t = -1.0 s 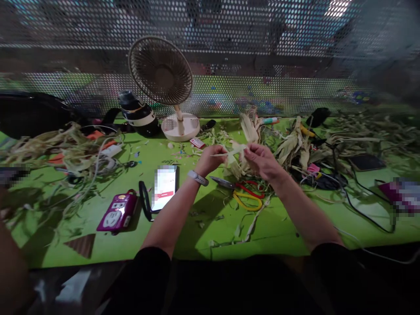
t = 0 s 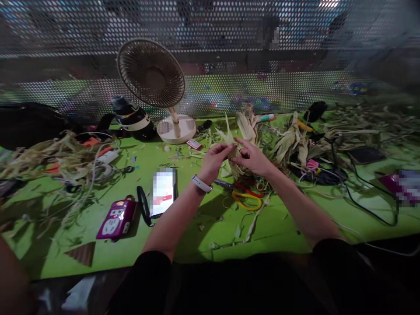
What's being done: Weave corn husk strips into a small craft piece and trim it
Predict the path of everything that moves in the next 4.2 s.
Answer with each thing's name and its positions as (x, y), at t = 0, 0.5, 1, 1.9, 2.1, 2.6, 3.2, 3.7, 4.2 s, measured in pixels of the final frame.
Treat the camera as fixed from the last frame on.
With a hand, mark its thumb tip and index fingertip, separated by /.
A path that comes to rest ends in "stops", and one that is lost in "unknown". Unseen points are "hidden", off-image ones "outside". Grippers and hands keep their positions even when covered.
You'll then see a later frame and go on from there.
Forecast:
pale corn husk leaf: (228, 144) (220, 157) (212, 175) (230, 152) (228, 149) (227, 145) (197, 134) (239, 143) (240, 147)
narrow corn husk strip: hidden hidden (189, 166) (208, 190) stops
left hand: (236, 147)/(231, 150) (215, 139)/(216, 141) (179, 150)/(181, 154) (206, 164)/(202, 167) (228, 158)/(225, 159) (225, 143)/(222, 145) (201, 134)/(197, 140) (236, 154)/(229, 157) (238, 156)/(230, 156)
right hand: (232, 159)/(232, 141) (223, 172)/(231, 173) (217, 189)/(223, 188) (231, 155)/(236, 155) (231, 153)/(235, 153) (233, 151)/(236, 156) (266, 126)/(266, 136) (231, 151)/(236, 153) (234, 148)/(239, 148)

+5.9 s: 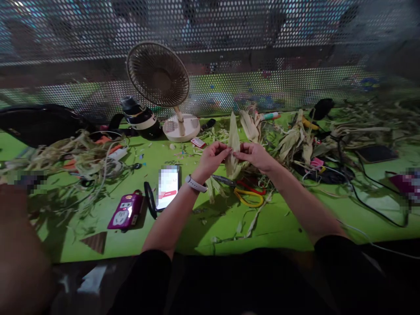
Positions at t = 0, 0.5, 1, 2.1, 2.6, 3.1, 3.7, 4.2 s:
pale corn husk leaf: (233, 146) (232, 145) (232, 148) (229, 139) (232, 140) (175, 117) (222, 149) (228, 160)
left hand: (235, 149)/(227, 152) (234, 156)/(226, 156) (235, 159)/(229, 161) (230, 160)/(232, 160) (230, 160)/(231, 161) (187, 131)/(186, 136) (228, 163)/(223, 166) (222, 168)/(227, 167)

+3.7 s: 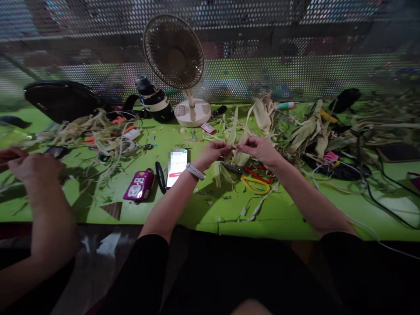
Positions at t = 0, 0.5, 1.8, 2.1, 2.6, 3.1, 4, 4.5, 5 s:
pale corn husk leaf: (232, 134) (238, 146) (229, 157) (195, 126) (216, 145) (211, 144) (221, 147) (225, 146) (232, 146)
narrow corn husk strip: (219, 174) (219, 174) (219, 174) (219, 174) (227, 167) (249, 114) (220, 144) (219, 145) (217, 148)
left hand: (237, 148)/(231, 152) (231, 153)/(235, 152) (226, 169)/(225, 172) (199, 144)/(202, 144) (218, 156)/(220, 159) (218, 155)/(219, 157) (223, 162)/(224, 161) (224, 164)/(226, 167) (227, 164)/(225, 166)
right hand: (235, 148)/(239, 149) (232, 150)/(238, 154) (236, 139)/(242, 142) (229, 157)/(234, 160) (234, 167)/(236, 170) (252, 128)/(257, 138) (220, 159)/(227, 162) (223, 158)/(230, 157) (226, 152)/(227, 155)

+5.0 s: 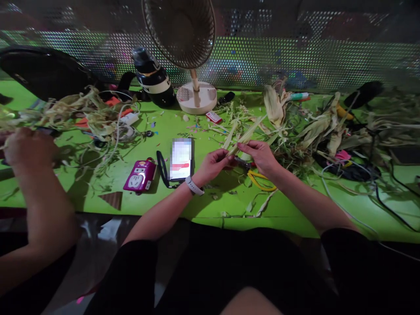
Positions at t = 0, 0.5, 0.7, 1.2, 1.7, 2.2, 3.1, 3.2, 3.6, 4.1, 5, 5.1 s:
pale corn husk leaf: (243, 139) (201, 109) (199, 110) (206, 118) (229, 138) (231, 139) (233, 137) (233, 135) (233, 135) (236, 138) (235, 161) (238, 161)
narrow corn husk strip: (230, 137) (230, 137) (230, 137) (225, 145) (233, 127) (234, 128) hidden hidden hidden hidden hidden hidden
left hand: (237, 158)/(233, 159) (206, 132)/(206, 133) (206, 131)/(206, 133) (210, 135)/(211, 136) (226, 149)/(225, 149) (229, 152)/(226, 152) (230, 154)/(230, 154) (229, 152)/(229, 153) (231, 153)/(230, 155) (232, 153)/(230, 156) (226, 167)/(225, 167) (224, 165)/(223, 163)
right hand: (237, 145)/(237, 148) (239, 143)/(237, 145) (236, 151)/(233, 152) (228, 139)/(231, 141) (235, 134)/(238, 135) (228, 144)/(233, 142) (228, 142)/(232, 142) (228, 142)/(232, 142) (228, 143)/(234, 146) (240, 130)/(245, 132) (246, 160)/(248, 167) (251, 163)/(253, 169)

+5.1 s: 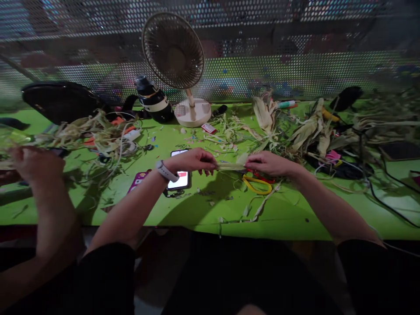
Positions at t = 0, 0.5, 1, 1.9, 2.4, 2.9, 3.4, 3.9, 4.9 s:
pale corn husk leaf: (231, 167) (232, 149) (237, 150) (246, 147) (247, 150) (247, 151) (221, 147) (220, 146) (225, 114)
left hand: (217, 172)/(217, 169) (218, 141)/(219, 137) (245, 154)/(244, 159) (243, 164)/(242, 168) (243, 173)/(244, 176) (239, 172)/(239, 177) (223, 156)/(224, 158) (222, 155)/(223, 156) (225, 119)/(228, 120)
right hand: (243, 168)/(246, 173) (243, 162)/(244, 166) (239, 155)/(241, 159) (239, 156)/(235, 160) (240, 157)/(237, 162) (240, 159)/(237, 163) (246, 144)/(245, 146) (261, 169)/(266, 173) (264, 105)/(268, 110)

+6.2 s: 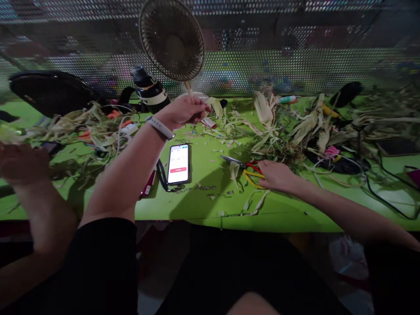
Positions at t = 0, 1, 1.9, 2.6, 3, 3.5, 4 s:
pale corn husk leaf: (215, 107) (218, 110) (223, 126) (237, 143) (235, 142) (244, 150) (241, 138)
scissors with red and yellow handles: (248, 171) (254, 160) (248, 168) (252, 166) stops
left hand: (205, 108)/(210, 114) (209, 111)/(213, 116) (219, 126)/(220, 132) (230, 146)/(231, 152) (233, 152)/(234, 158) (247, 160)/(243, 167) (240, 145)/(239, 148)
right hand: (261, 179)/(259, 170) (261, 147)/(251, 174) (249, 162)/(252, 159) (244, 137)/(248, 142) (248, 132)/(250, 138) (238, 136)/(241, 142) (250, 137)/(247, 139)

